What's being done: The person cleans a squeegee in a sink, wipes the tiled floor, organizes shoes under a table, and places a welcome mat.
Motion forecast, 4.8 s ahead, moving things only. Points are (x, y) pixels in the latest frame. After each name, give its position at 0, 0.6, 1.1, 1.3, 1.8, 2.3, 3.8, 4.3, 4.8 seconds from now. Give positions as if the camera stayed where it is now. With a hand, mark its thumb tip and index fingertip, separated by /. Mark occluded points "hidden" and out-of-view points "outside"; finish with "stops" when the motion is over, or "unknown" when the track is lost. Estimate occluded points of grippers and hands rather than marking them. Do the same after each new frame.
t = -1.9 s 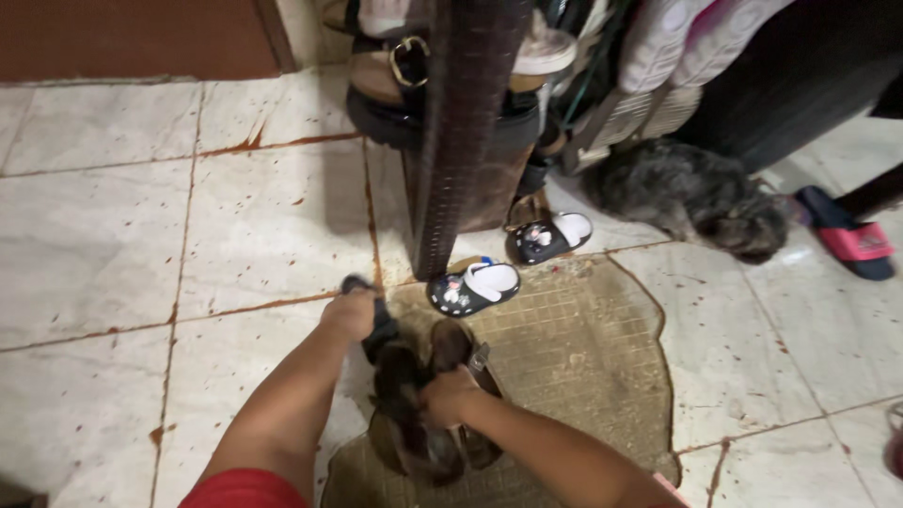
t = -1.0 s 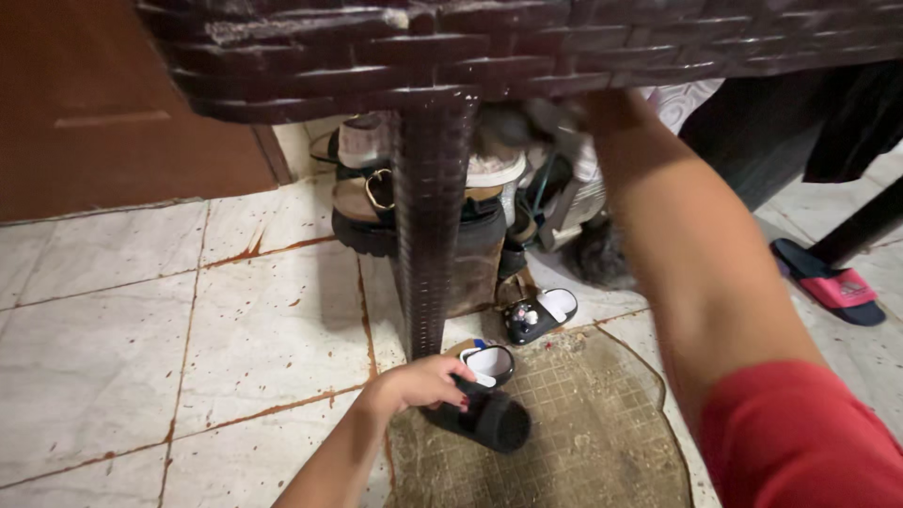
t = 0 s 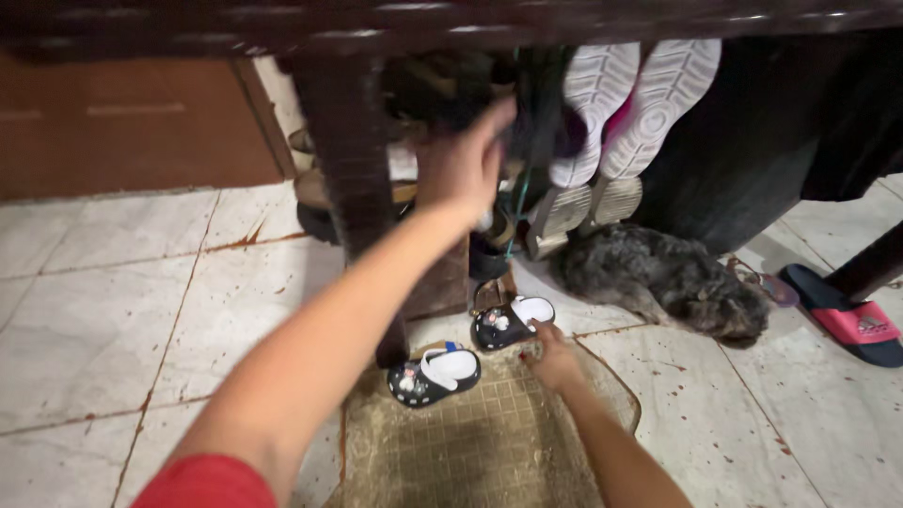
black and white child's clog: (433, 377) (433, 377) (430, 383) (481, 422) (492, 416) (518, 159) (404, 138) stops
black and white child's clog: (512, 323) (523, 333) (556, 329) (523, 351) (520, 377) (588, 129) hidden hidden (435, 96)
small tan shoe: (492, 295) (492, 295) (492, 295) (492, 295) (492, 295) (492, 295) (496, 303) (555, 305) (571, 204)
blue-tipped tan scrap: (439, 349) (439, 349) (439, 349) (439, 349) (439, 349) (439, 349) (439, 349) (427, 333) (487, 418)
left hand: (495, 155)/(505, 114) (466, 91)/(449, 11) (437, 401)/(447, 384) (468, 438)/(477, 429) (469, 381)/(480, 367) (456, 242)/(461, 223) (421, 397)/(423, 378) (420, 379)/(424, 367) (450, 392)/(456, 357)
right hand: (526, 359)/(536, 323) (524, 350)/(534, 341) (557, 345)/(570, 350) (519, 374)/(535, 375) (505, 403)/(515, 392) (545, 161)/(567, 165) (487, 346)/(494, 310) (544, 353)/(557, 318) (548, 271)/(574, 235)

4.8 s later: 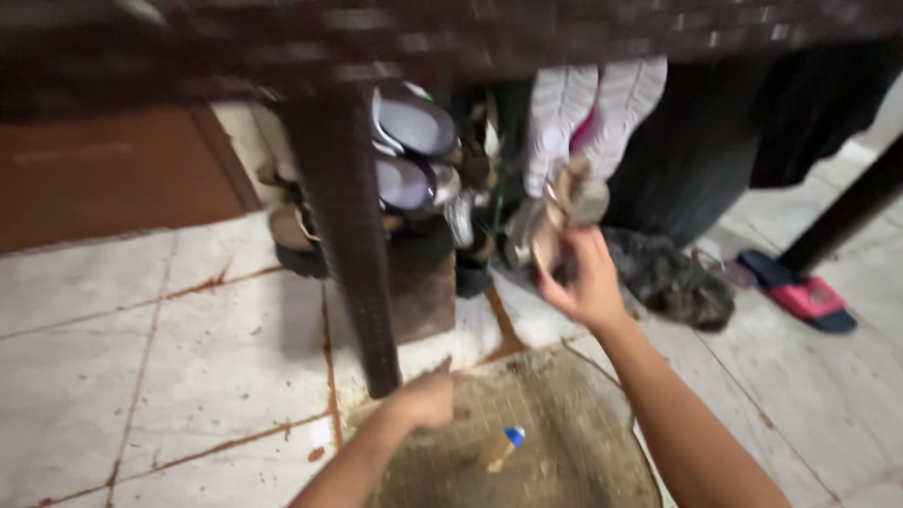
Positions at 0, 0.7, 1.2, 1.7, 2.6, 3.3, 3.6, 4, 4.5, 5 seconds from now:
red and blue child's sandal: hidden outside outside outside outside (879, 249) (864, 246) (864, 227) (803, 289) (753, 299)
purple and yellow child's flip-flop: (727, 271) (727, 271) (727, 271) (727, 271) (727, 271) (768, 197) (789, 192) (764, 201) (736, 179) outside
pink and navy slide: (799, 292) (799, 292) (799, 292) (799, 292) (799, 292) (838, 207) (818, 214) (795, 226) (750, 216) outside
left hand: (464, 405)/(464, 370) (449, 387)/(452, 359) (491, 477)/(494, 443) (581, 490)/(595, 446) (659, 288)/(663, 273) (681, 228)/(689, 226) (735, 268)/(713, 238) (709, 287)/(704, 266) (655, 295)/(663, 281) (528, 102)/(530, 99)
right hand: (544, 277)/(564, 239) (589, 389)/(591, 358) (604, 464)/(616, 447) (722, 462)/(730, 450) (751, 365)/(752, 362) (746, 366)/(753, 364) (746, 362)/(752, 359) (736, 350)/(756, 354) (752, 378)/(768, 371) (706, 379)/(730, 365)

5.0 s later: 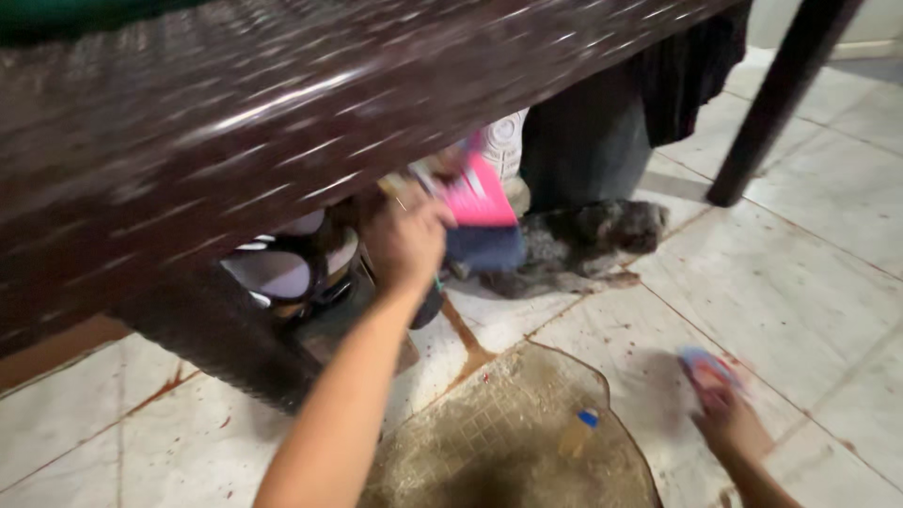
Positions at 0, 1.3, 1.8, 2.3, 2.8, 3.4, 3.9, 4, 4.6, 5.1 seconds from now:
blue-tipped tan scrap: (578, 432) (578, 432) (578, 432) (578, 432) (599, 432) outside outside outside hidden hidden
left hand: (432, 211)/(433, 207) (399, 73)/(364, 23) (437, 133)/(391, 72) (547, 406)/(554, 356) (566, 453)/(575, 443) outside outside outside outside outside
right hand: (687, 410)/(705, 388) (443, 212)/(432, 179) (500, 257)/(503, 215) (672, 450)/(670, 404) outside outside outside outside unknown

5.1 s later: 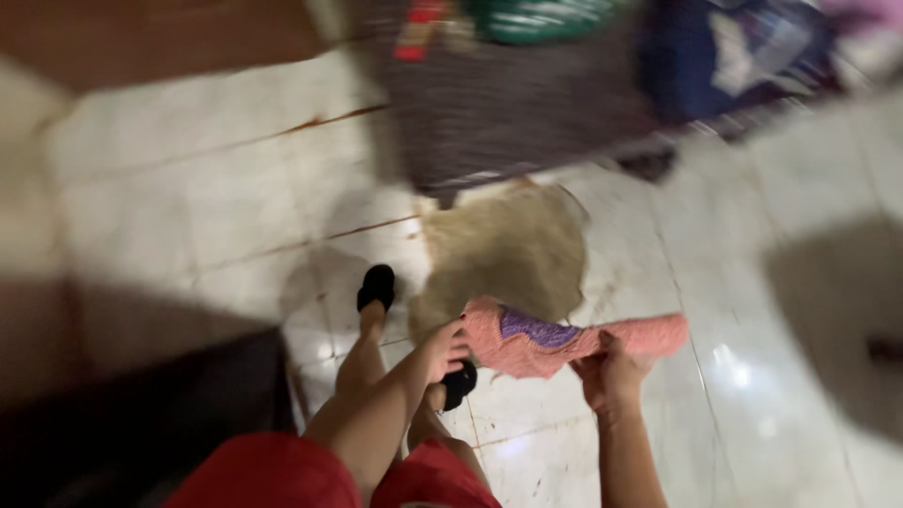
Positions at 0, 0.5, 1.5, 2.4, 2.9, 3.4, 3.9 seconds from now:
pink and purple welcome mat: (557, 339) (333, 301) (290, 253) (328, 247) (316, 259) (304, 253) (342, 258)
left hand: (460, 315)/(466, 323) (305, 310)/(323, 309) (336, 314)/(341, 325) (309, 298)/(298, 307) (279, 280)/(274, 281) (360, 250)/(357, 247) (397, 318)/(397, 311)
right hand: (604, 337)/(591, 329) (303, 274)/(315, 279) (395, 236)/(389, 231) (391, 276)/(374, 271) (365, 283)/(355, 262) (392, 310)/(387, 296) (441, 311)/(441, 311)

